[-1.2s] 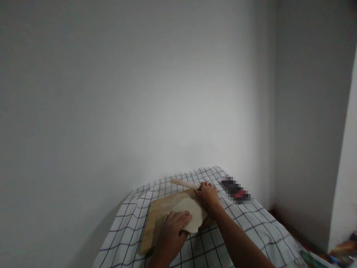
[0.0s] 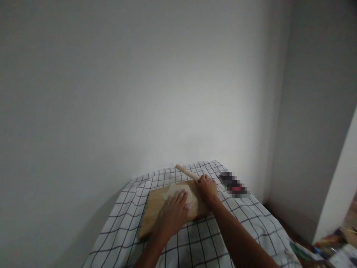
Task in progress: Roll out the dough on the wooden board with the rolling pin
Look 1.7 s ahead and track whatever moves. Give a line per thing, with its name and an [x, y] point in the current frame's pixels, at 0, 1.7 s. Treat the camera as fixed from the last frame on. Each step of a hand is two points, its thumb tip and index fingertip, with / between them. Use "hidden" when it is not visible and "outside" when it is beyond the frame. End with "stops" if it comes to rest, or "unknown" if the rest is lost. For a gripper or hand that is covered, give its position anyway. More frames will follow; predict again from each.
wooden rolling pin: [194, 176] [180, 188]
left hand: [187, 208]/[189, 196] [174, 176]/[171, 181]
right hand: [196, 181]/[201, 181] [187, 176]/[189, 177]

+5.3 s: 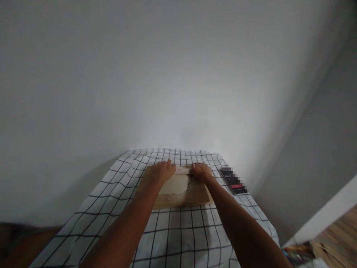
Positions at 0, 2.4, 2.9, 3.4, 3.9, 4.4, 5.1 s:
wooden rolling pin: [182, 170] [181, 191] [180, 197] [181, 201] [182, 200] [182, 184] [180, 171]
left hand: [173, 165]/[170, 165] [172, 179]/[169, 180] [173, 188]/[167, 189] [170, 194]/[167, 190] [172, 188]/[170, 184] [173, 176]/[173, 169] [172, 158]/[172, 158]

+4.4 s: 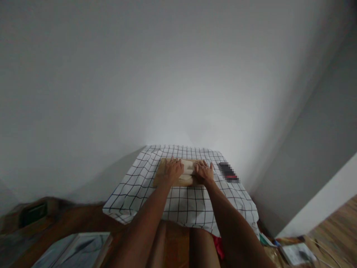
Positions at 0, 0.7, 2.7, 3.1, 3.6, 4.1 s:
wooden rolling pin: [188, 172] [186, 163] [186, 171] [186, 171] [186, 170] [187, 168]
left hand: [182, 165]/[181, 161] [181, 153]/[180, 153] [178, 167]/[178, 163] [177, 165]/[175, 163] [178, 163]/[176, 163] [179, 158]/[177, 161]
right hand: [197, 166]/[196, 165] [194, 155]/[193, 154] [196, 165]/[194, 165] stops

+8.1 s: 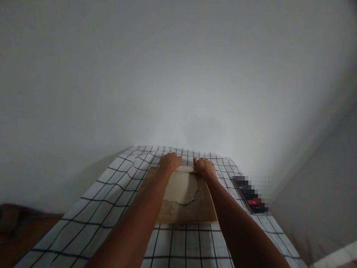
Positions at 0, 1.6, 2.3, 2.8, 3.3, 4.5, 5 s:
wooden rolling pin: [186, 169] [190, 186] [189, 208] [187, 210] [192, 197] [189, 173] [190, 178]
right hand: [196, 159]/[199, 164] [204, 185]/[202, 186] [207, 195]/[205, 199] [208, 198]/[203, 200] [202, 189]/[200, 192] [195, 161]/[197, 165] [197, 173]/[197, 174]

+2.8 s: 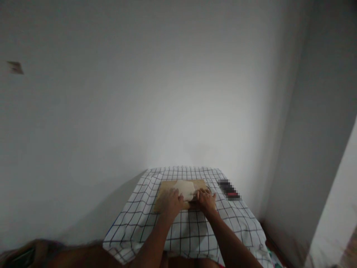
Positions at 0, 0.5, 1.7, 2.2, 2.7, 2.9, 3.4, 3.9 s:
wooden rolling pin: [188, 203] [191, 195] [189, 183] [189, 185] [190, 188] [191, 190] [191, 194] [190, 196]
left hand: [181, 196]/[180, 192] [186, 188]/[185, 186] unknown
right hand: [199, 192]/[198, 196] [196, 188]/[196, 192] [192, 173]/[194, 177] [193, 180]/[193, 182] [194, 184]/[194, 185] [195, 185]/[195, 186] [197, 188]/[197, 190] [197, 193]/[196, 190]

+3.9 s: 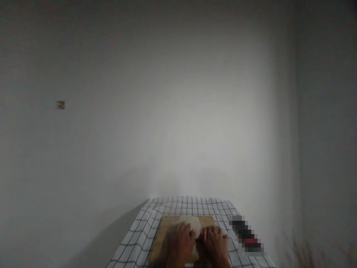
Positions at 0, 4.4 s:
left hand: [192, 230]/[191, 227] [185, 234]/[185, 233]

